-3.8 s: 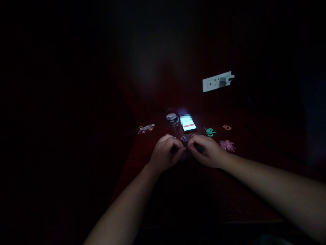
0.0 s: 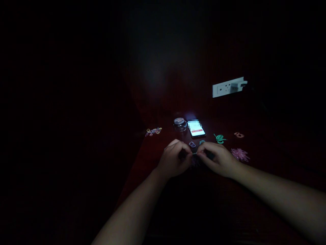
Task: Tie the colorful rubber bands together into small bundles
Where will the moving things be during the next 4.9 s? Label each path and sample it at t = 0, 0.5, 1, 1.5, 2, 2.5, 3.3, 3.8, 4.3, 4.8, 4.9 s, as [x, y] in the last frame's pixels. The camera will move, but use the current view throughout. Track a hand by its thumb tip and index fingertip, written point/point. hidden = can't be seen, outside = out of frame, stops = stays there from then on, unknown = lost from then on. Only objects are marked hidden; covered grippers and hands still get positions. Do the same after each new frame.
blue rubber band: [195, 154] [195, 155] [194, 155] [194, 154] [194, 156] [194, 157] [167, 149] stops
left hand: [191, 155]/[190, 154] [191, 155]/[190, 154] [191, 155]/[190, 154] [191, 155]/[189, 154] [192, 157]/[190, 156] [192, 157]/[190, 157] [165, 161]/[165, 157] [160, 150]/[161, 147] [160, 140]/[156, 136] [155, 137]/[155, 136] [156, 137]/[156, 136]

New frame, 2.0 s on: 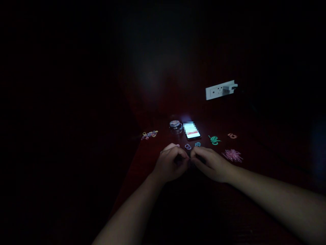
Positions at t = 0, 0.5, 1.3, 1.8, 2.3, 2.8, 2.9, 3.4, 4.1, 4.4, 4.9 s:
blue rubber band: [190, 159] [190, 159] [163, 153] [163, 153] [163, 153] [163, 153] [163, 153] hidden hidden hidden hidden
pink rubber band: hidden hidden hidden hidden hidden [149, 139] [150, 137] [188, 148] [190, 152] [190, 152] [193, 153]
left hand: [187, 160]/[186, 160] [187, 160]/[185, 160] [161, 165]/[161, 161] [156, 154]/[156, 151] [156, 143]/[151, 139] [150, 141]/[151, 140] [151, 140]/[152, 139] [185, 152]/[187, 151] [189, 155]/[189, 152] [187, 152]/[190, 153] [192, 156]/[190, 156]
right hand: [193, 160]/[195, 162] [192, 161]/[196, 163] [193, 162]/[196, 164] [194, 162]/[197, 163] [194, 162]/[196, 163] [195, 161]/[196, 163] [195, 161]/[196, 163] [193, 156]/[191, 151] [193, 152]/[195, 154] stops

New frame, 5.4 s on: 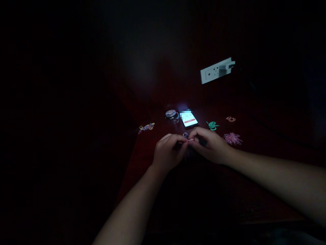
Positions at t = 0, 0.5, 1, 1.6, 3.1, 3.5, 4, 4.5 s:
pink rubber band: [190, 140] [190, 140] [188, 139] [188, 140] [189, 144] [189, 143] [173, 137] [175, 136]
left hand: [188, 143]/[186, 142] [189, 143]/[187, 142] [187, 143]/[188, 141] [188, 143]/[188, 142] [186, 144]/[185, 145] [184, 143]/[183, 143] [170, 137]/[170, 137] [173, 136]/[173, 136]
right hand: [190, 141]/[190, 142] [191, 140]/[191, 142] [191, 140]/[192, 142] [192, 140]/[192, 142] [194, 143]/[195, 145] [194, 143]/[195, 145] [199, 140]/[199, 140] [198, 141]/[198, 141]

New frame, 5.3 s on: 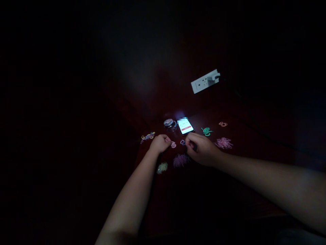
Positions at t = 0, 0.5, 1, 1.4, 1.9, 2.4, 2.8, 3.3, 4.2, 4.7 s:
yellow rubber band: hidden hidden hidden hidden hidden hidden [149, 136] [181, 148] stops
left hand: [171, 143]/[170, 143] [174, 145]/[176, 146] [174, 146]/[177, 146] [175, 146]/[177, 147] [154, 135]/[157, 133] unknown
right hand: [191, 147]/[190, 148] [190, 148]/[190, 148] [190, 148]/[189, 149] [190, 148]/[189, 149] [190, 147]/[189, 148] [190, 146]/[190, 148] [190, 147]/[189, 148] [183, 150]/[181, 150] [185, 150]/[185, 151] [185, 151]/[186, 152]

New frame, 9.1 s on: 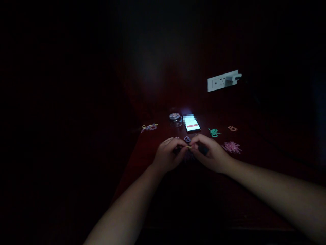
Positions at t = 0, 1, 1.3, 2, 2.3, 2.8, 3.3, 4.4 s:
yellow rubber band: [189, 147] [189, 146] [190, 146] [189, 146] [188, 146] [166, 136] [165, 139] [169, 141]
left hand: [187, 149]/[187, 148] [187, 149]/[188, 147] [188, 149]/[187, 148] [186, 149]/[185, 148] [184, 149]/[183, 148] [165, 136]/[165, 136] [164, 138]/[164, 138] [167, 142]/[168, 139]

